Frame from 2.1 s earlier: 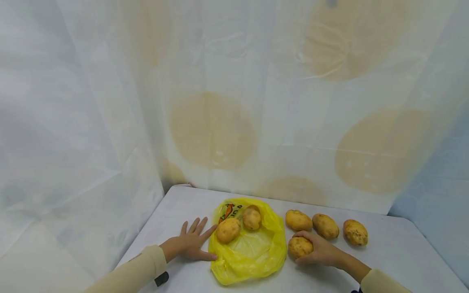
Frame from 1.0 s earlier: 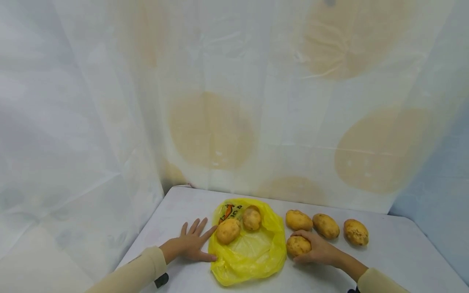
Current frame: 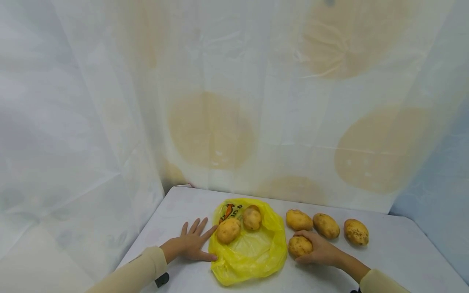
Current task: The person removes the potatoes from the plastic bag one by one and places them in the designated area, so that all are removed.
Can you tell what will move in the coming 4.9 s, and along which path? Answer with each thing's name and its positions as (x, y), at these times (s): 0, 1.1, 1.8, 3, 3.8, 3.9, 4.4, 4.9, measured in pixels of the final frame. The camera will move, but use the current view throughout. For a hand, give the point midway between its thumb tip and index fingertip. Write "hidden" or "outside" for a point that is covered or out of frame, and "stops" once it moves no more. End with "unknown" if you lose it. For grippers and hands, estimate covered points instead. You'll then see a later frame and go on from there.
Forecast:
speckled yellow potato: (301, 247) (305, 249) (304, 246) (310, 252) stops
right hand: (295, 247) (301, 247) (302, 246) (324, 219) (303, 216) (299, 215) (288, 213) (279, 215)

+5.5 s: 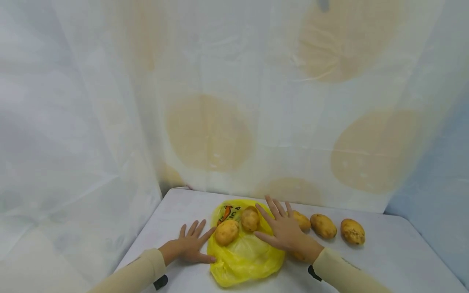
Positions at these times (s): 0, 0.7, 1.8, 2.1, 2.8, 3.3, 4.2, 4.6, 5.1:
right hand: (257, 219) (246, 221) (244, 218) (245, 217) (245, 220) (249, 225) stops

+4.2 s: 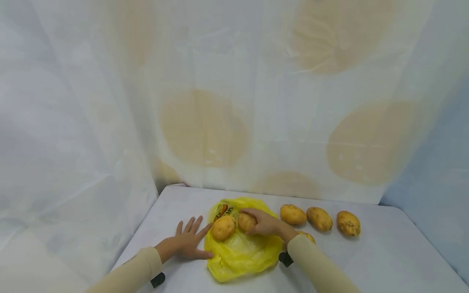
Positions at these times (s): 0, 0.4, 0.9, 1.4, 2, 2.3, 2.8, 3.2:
oblong tan potato: (247, 221) (247, 222) (248, 222) (248, 222) (248, 222) (247, 220) (251, 215) (260, 213)
right hand: (243, 222) (244, 224) (245, 223) (245, 223) (245, 223) (243, 219) (246, 215) (256, 211)

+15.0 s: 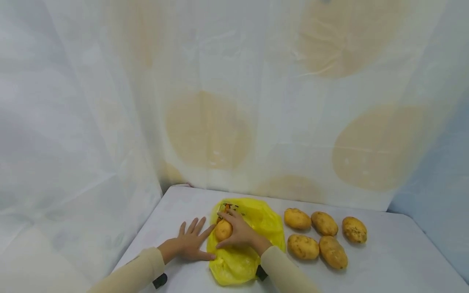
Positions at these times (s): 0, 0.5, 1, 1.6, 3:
smooth golden potato: (224, 230) (225, 231) (225, 230) (224, 232) (248, 227)
right hand: (217, 229) (219, 232) (220, 233) (218, 234) (242, 231)

